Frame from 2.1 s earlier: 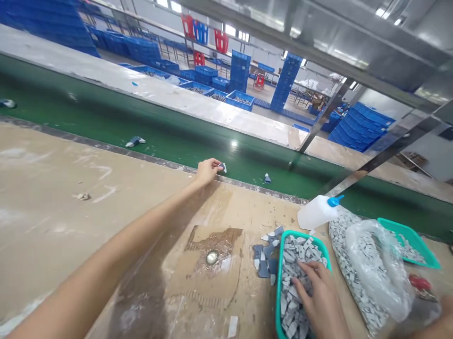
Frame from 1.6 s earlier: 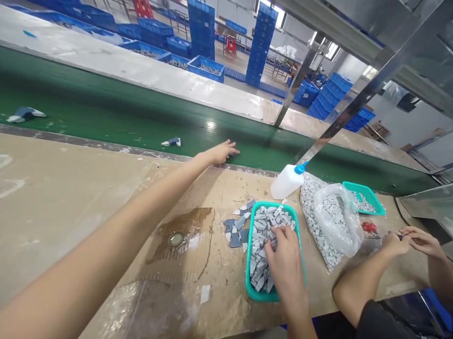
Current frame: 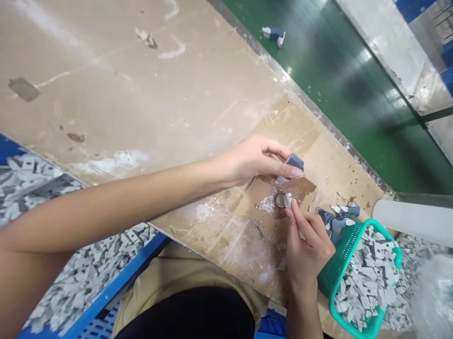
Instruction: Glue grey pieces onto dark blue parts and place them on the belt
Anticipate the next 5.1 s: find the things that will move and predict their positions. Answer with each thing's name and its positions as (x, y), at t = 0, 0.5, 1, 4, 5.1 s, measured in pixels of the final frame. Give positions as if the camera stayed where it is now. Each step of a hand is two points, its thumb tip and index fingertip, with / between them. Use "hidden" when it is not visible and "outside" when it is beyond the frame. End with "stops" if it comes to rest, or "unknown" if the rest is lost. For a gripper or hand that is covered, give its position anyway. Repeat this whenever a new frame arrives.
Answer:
dark blue part with white tip: (294, 164) (291, 167) (302, 204) outside outside
small grey piece: (288, 200) (285, 200) (310, 220) outside outside
left hand: (302, 178)/(299, 172) (301, 181)/(301, 179) (298, 221)/(303, 211) (333, 190)/(337, 180) (312, 162)/(316, 158)
right hand: (291, 214)/(292, 200) (285, 213)/(284, 198) (320, 229)/(329, 218) (362, 239)/(352, 241) (330, 240)/(322, 220)

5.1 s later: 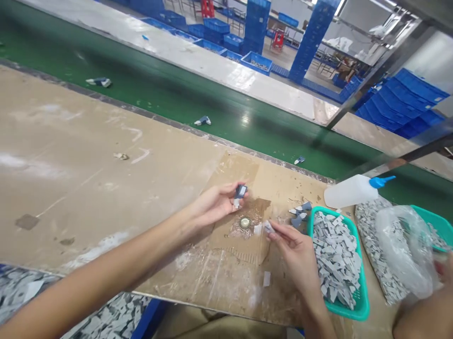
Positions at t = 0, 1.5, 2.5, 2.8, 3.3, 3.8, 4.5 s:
dark blue part with white tip: (240, 193) (259, 203) (259, 247) (251, 240) (225, 210) (208, 123) (182, 112)
dark blue part with white tip: (299, 160) (299, 160) (299, 160) (299, 160) (299, 160) (299, 160) (208, 126)
small grey piece: (268, 227) (230, 216) (238, 219) (236, 215) (227, 194) (221, 122) hidden
left hand: (242, 188)/(243, 184) (234, 205)/(234, 200) (240, 232)/(242, 227) (240, 230)/(241, 224) (226, 205)/(228, 194) (222, 122)/(214, 123) (234, 130)/(233, 129)
right hand: (269, 232)/(267, 222) (248, 229)/(236, 218) (257, 234)/(242, 220) (249, 230)/(235, 212) (324, 235)/(336, 219) unknown

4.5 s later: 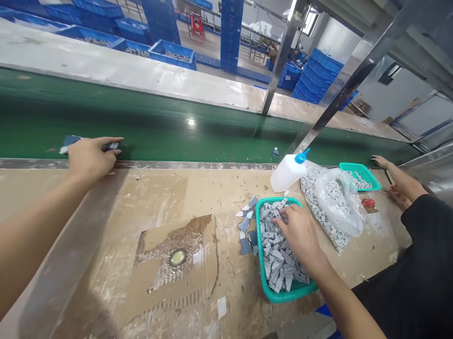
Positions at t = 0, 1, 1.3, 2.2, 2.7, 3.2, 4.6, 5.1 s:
dark blue part with white tip: (112, 147) (112, 263) (70, 261) (62, 272) (129, 283) (125, 285) (137, 146) (78, 148)
dark blue part with white tip: (275, 152) (275, 152) (275, 152) (275, 152) (275, 152) (275, 152) (275, 152) (157, 145)
small grey piece: hidden (156, 315) (151, 278) (132, 281) (134, 280) (120, 280) (142, 147) (87, 146)
left hand: (126, 148)/(126, 146) (133, 263)/(159, 235) (116, 255)/(128, 232) (120, 252)/(126, 237) (147, 284)/(143, 277) (143, 287)/(136, 283) (134, 148)/(127, 147) (171, 148)/(166, 147)
right hand: (277, 217)/(279, 216) (173, 320)/(167, 290) (187, 266)/(175, 255) (178, 274)/(154, 271) (174, 276)/(149, 271) (175, 281)/(126, 283) (276, 210)/(274, 208) (278, 211)/(275, 208)

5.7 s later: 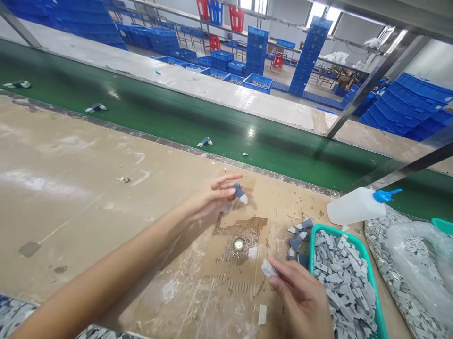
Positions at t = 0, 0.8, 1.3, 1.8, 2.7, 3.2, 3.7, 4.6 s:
dark blue part with white tip: (239, 192) (209, 212) (215, 214) (236, 231) (244, 251) (227, 223) (216, 203) (215, 141)
dark blue part with white tip: hidden hidden (304, 179) (304, 179) (304, 179) (304, 179) (304, 179) (301, 169)
small grey piece: (269, 268) (270, 248) (271, 245) (286, 252) (262, 251) (234, 214) (219, 197) (220, 141)
left hand: (237, 191)/(241, 177) (215, 207)/(222, 208) (218, 220)/(223, 215) (229, 239)/(231, 235) (227, 251)/(233, 249) (215, 221)/(216, 211) (228, 202)/(223, 193) (286, 167)/(295, 162)
right hand: (273, 276)/(268, 259) (243, 258)/(228, 245) (243, 258)/(226, 244) (251, 254)/(243, 241) (243, 259)/(223, 240) (268, 255)/(267, 231) (359, 289)/(361, 272) (336, 252)/(335, 258)

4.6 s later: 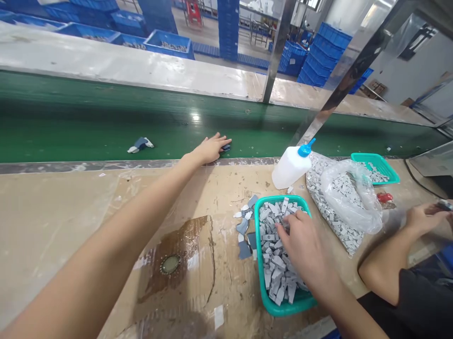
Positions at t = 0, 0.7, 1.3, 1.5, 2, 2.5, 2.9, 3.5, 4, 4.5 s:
dark blue part with white tip: (225, 148) (170, 205) (129, 304) (47, 294) outside outside outside (65, 277) (112, 297) (102, 306)
small grey piece: hidden (286, 223) (186, 285) (177, 272) (172, 265) (151, 277) (147, 280) (142, 279) (128, 293) (120, 293)
left hand: (219, 150)/(230, 141) (200, 208)/(202, 196) (182, 293)/(191, 276) (126, 260)/(149, 242) (75, 254)/(80, 246) (67, 257)/(84, 258) (75, 260)/(93, 254) (117, 258)/(125, 246) (142, 290)/(143, 282) (134, 299)/(137, 292)
right hand: (280, 222)/(281, 227) (286, 225)/(280, 225) (188, 282)/(195, 266) (177, 271)/(183, 253) (177, 275)/(183, 248) (174, 279)/(144, 281) (171, 282)/(141, 289) (168, 282)/(139, 285) (159, 290)/(122, 296) (170, 288)/(111, 301)

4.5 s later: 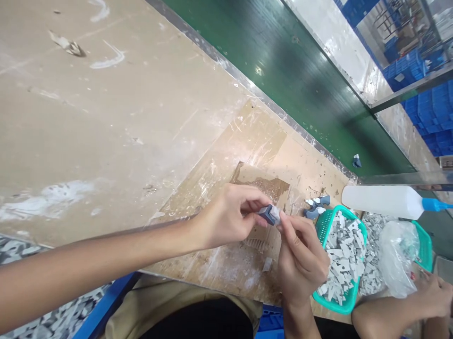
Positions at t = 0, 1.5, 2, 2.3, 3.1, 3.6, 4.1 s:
dark blue part with white tip: (269, 215) (295, 104) (313, 86) stops
dark blue part with white tip: (357, 161) (357, 161) (357, 161) (360, 145) (321, 246) (318, 228) (327, 204)
small grey piece: (274, 212) (297, 108) (317, 90) stops
small grey piece: hidden hidden hidden hidden hidden (382, 259) (314, 264)
left hand: (263, 219)/(275, 217) (294, 112)/(286, 104) (332, 124)/(323, 115) (335, 142)/(334, 137) (309, 246)/(314, 236) (314, 231)/(316, 212) (308, 195)/(304, 194)
right hand: (290, 231)/(279, 217) (360, 249)/(352, 239) (337, 216)/(332, 223) (332, 221)/(330, 222) (330, 222)/(329, 225) (390, 272)/(384, 261) (321, 272)/(314, 255)

